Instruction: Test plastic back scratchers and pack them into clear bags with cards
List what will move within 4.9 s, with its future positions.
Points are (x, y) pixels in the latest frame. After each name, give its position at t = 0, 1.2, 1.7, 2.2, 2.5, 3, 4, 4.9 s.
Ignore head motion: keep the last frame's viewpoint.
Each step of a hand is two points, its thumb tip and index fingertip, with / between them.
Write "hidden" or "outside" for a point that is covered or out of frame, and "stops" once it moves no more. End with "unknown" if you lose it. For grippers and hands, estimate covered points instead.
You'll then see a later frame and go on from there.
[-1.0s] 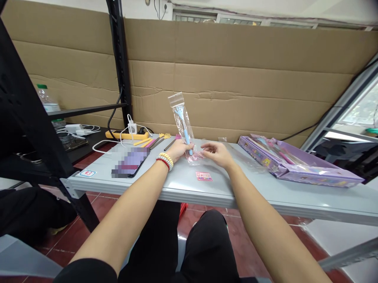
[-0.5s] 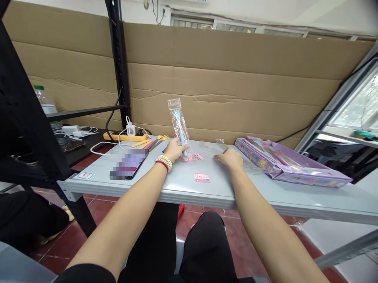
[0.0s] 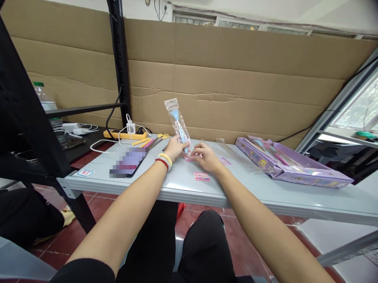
blue back scratcher in clear bag: (180, 130) (182, 135) (199, 139) (203, 141) (205, 144) (206, 145) (205, 145) (203, 145)
small pink card: (225, 161) hidden (216, 162) (218, 147) (227, 144) (235, 144) (235, 141) (230, 141)
left hand: (190, 143)/(188, 140) (186, 149)/(187, 146) (185, 149)/(187, 146) (187, 149)/(188, 148) (187, 151)/(189, 149) (185, 150)/(188, 148) stops
right hand: (191, 156)/(191, 157) (217, 155)/(220, 154) (213, 165)/(220, 163) (217, 149)/(217, 147) (223, 144)/(225, 146) (231, 146)/(232, 145) (230, 140)/(237, 143) (222, 141)/(229, 142)

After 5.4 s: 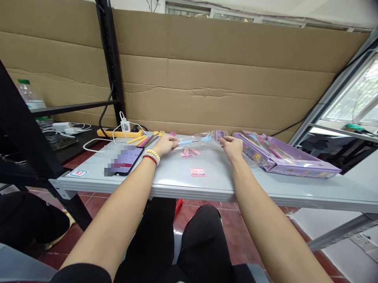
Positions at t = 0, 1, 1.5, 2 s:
blue back scratcher in clear bag: (198, 140) (198, 143) (199, 143) (197, 130)
small pink card: (220, 135) (221, 138) (221, 140) (215, 120)

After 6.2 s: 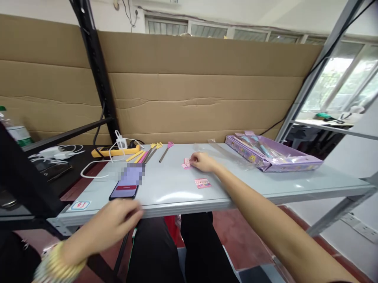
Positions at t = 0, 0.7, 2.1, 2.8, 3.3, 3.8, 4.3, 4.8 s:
pink telescopic back scratcher: (165, 152) (167, 150) (179, 161) (198, 149) (213, 150) (186, 158) (201, 151) (207, 150)
left hand: (149, 204)/(144, 214) (163, 157)/(161, 154) (185, 161)/(185, 161) (166, 156)/(163, 158) (169, 152)/(164, 154) (178, 156)/(175, 154) (187, 162)/(180, 162) (143, 156)/(138, 156)
right hand: (192, 163)/(192, 163) (193, 161)/(193, 163) (191, 157)/(193, 152) (241, 136)/(246, 139) unknown

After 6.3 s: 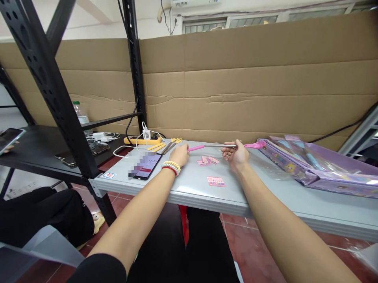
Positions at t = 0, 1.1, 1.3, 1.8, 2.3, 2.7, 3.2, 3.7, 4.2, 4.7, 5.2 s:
pink telescopic back scratcher: (233, 145) (234, 148) (234, 149) (228, 148) (235, 155) (232, 155) (210, 152) (235, 151) (194, 168) (214, 159) (197, 158)
pink handle grip: (196, 149) (199, 149) (200, 149) (206, 151) (218, 158) (219, 157) hidden hidden hidden hidden hidden
left hand: (186, 152)/(188, 151) (197, 148)/(193, 154) (199, 148)/(193, 156) (205, 149)/(195, 159) (217, 158)/(209, 167) (217, 157)/(210, 164) (205, 154)/(202, 155) (149, 154)/(148, 155) (189, 171)/(184, 172) (131, 163)/(132, 162) (196, 159)/(193, 160)
right hand: (235, 138)/(227, 144) (238, 145)/(234, 145) (239, 144)/(236, 146) (237, 141)/(231, 142) (268, 146)/(258, 153) (264, 145)/(253, 154) (225, 142)/(225, 151) (350, 147)/(355, 157) (214, 158)/(211, 168) (333, 151)/(329, 158) (214, 142)/(211, 156)

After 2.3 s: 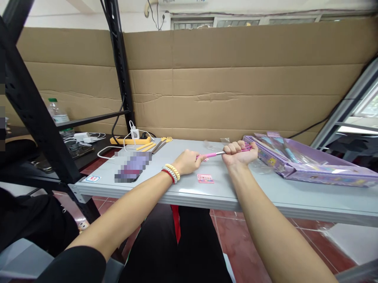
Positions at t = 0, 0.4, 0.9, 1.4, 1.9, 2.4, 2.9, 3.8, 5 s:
pink telescopic back scratcher: (223, 153) (221, 152) (199, 150) (222, 148) (183, 167) (203, 157) (186, 157) (182, 140) (176, 138)
pink handle grip: (207, 156) (208, 155) hidden hidden hidden hidden hidden (179, 157) (183, 153)
left hand: (206, 156)/(199, 165) (207, 155)/(200, 162) (195, 153)/(192, 153) (136, 155)/(136, 156) (179, 170)/(174, 171) (117, 165)/(119, 163) (185, 158)/(183, 159) (184, 143)/(185, 146) (182, 139)/(181, 141)
right hand: (252, 143)/(244, 150) (249, 142)/(239, 150) (213, 140)/(214, 149) (320, 142)/(325, 150) (202, 156)/(200, 166) (307, 146)/(304, 152) (202, 140)/(199, 155) (212, 158)/(218, 156) unknown

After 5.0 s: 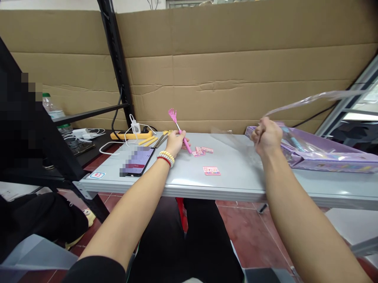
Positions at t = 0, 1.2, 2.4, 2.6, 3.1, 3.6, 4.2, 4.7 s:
pink telescopic back scratcher: (180, 130) (195, 133) (192, 134) (195, 137) (214, 143) (214, 137) (209, 142) (204, 141)
pink handle grip: (187, 145) (193, 154) (186, 152) (184, 156) (220, 158) (218, 157) (218, 160) hidden
clear plastic bag: hidden (212, 142) (192, 155) (192, 152) (184, 134) (192, 133) (184, 132) (176, 129)
left hand: (186, 131)/(184, 134) (198, 136)/(197, 140) (197, 134)/(196, 141) (201, 140)/(197, 149) (181, 127)/(174, 117) (201, 138)/(199, 135) (192, 131)/(190, 134) (181, 125)/(180, 129)

